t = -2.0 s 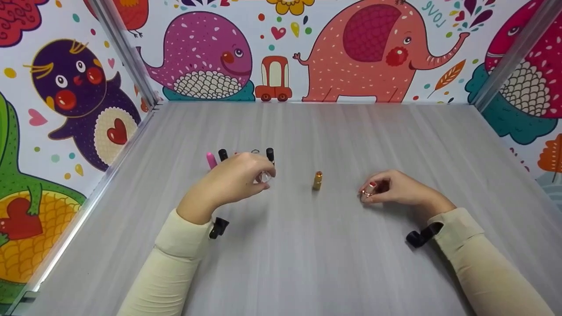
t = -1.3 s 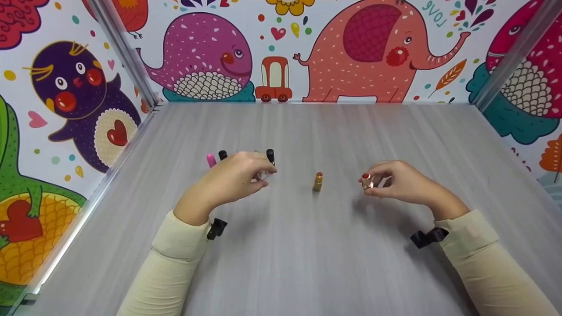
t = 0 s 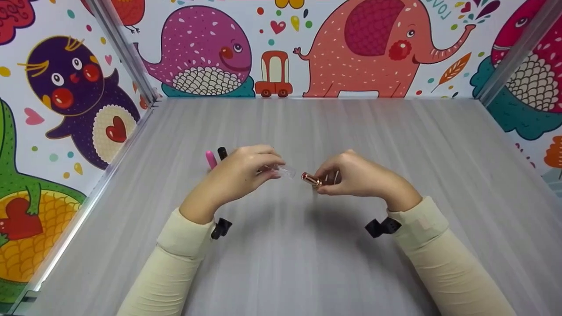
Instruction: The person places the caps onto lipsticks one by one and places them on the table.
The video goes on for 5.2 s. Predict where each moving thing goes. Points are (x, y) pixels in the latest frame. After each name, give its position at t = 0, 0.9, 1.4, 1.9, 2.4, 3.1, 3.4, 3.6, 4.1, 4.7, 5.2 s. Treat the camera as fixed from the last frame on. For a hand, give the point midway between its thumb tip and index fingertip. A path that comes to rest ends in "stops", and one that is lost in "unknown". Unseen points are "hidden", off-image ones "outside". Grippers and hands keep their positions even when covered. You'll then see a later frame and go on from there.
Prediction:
clear lipstick cap: (285, 171) (291, 174) (291, 174) (292, 172) (287, 165) (285, 177) (285, 180) (287, 181) stops
rose-gold lipstick: (313, 180) (310, 184) (310, 184) (311, 184) (310, 184) (309, 184) (308, 185) (303, 185) (300, 184) stops
left hand: (284, 175) (290, 180) (289, 180) (287, 174) (285, 171) (290, 183) (292, 187) (294, 188) (295, 189) stops
right hand: (315, 193) (312, 196) (312, 195) (313, 196) (313, 196) (312, 196) (310, 198) (308, 197) (301, 194) stops

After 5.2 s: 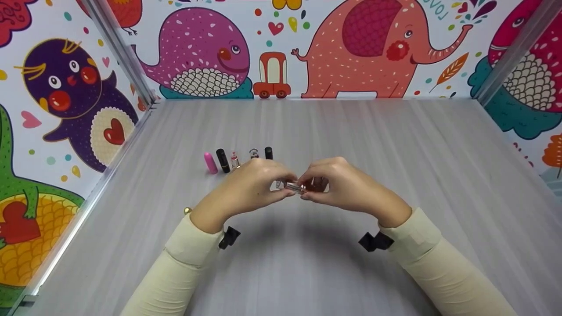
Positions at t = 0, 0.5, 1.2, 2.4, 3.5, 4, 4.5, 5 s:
clear lipstick cap: (287, 185) (294, 179) (298, 177) (288, 147) (291, 148) (287, 152) stops
rose-gold lipstick: (298, 188) (299, 184) (299, 182) (288, 152) (290, 155) (286, 162) stops
left hand: (296, 192) (300, 189) (303, 187) (294, 157) (293, 153) (289, 157) stops
right hand: (299, 197) (298, 195) (297, 194) (345, 147) (352, 145) stops

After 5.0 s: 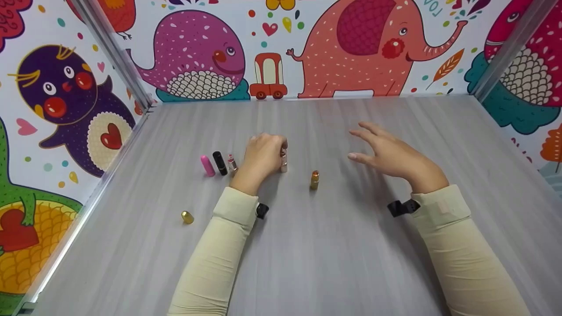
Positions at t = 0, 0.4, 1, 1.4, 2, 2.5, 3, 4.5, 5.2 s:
gold lipstick cap: (187, 217) (187, 217) (187, 217) (187, 217) hidden hidden (208, 199) (210, 199) (272, 159)
left hand: (284, 157) (283, 150) (260, 150) (215, 182) (194, 219) (190, 218) (209, 210) (212, 211) (273, 166)

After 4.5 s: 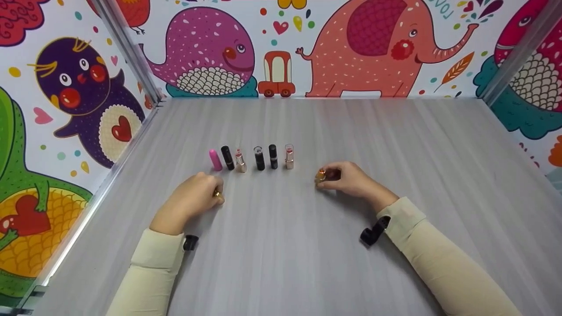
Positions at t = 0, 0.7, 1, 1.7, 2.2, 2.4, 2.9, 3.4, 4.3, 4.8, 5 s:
gold lipstick cap: (217, 192) (280, 154) (279, 140) (280, 141) (289, 148) (292, 151) (298, 156) (304, 162) stops
gold lipstick: (321, 176) (319, 176) (320, 176) (332, 161) (329, 153) (327, 155) (318, 160) (320, 165) stops
left hand: (219, 204) (281, 161) (282, 145) (283, 147) (291, 154) (293, 156) (300, 162) (306, 168) (308, 172) stops
right hand: (318, 186) (318, 186) (318, 187) (329, 172) (328, 165) (327, 167) (320, 173) (318, 175) stops

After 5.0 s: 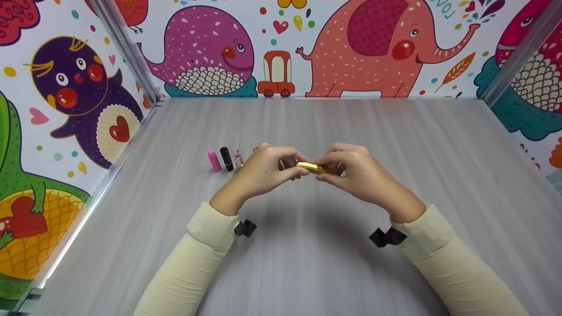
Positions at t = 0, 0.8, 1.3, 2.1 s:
gold lipstick cap: (307, 166) (303, 159) (296, 161) hidden
gold lipstick: (321, 169) (316, 164) (302, 168) (306, 164)
left hand: (308, 174) (304, 165) (299, 165) (307, 159)
right hand: (316, 179) (323, 170) (337, 146) (355, 140)

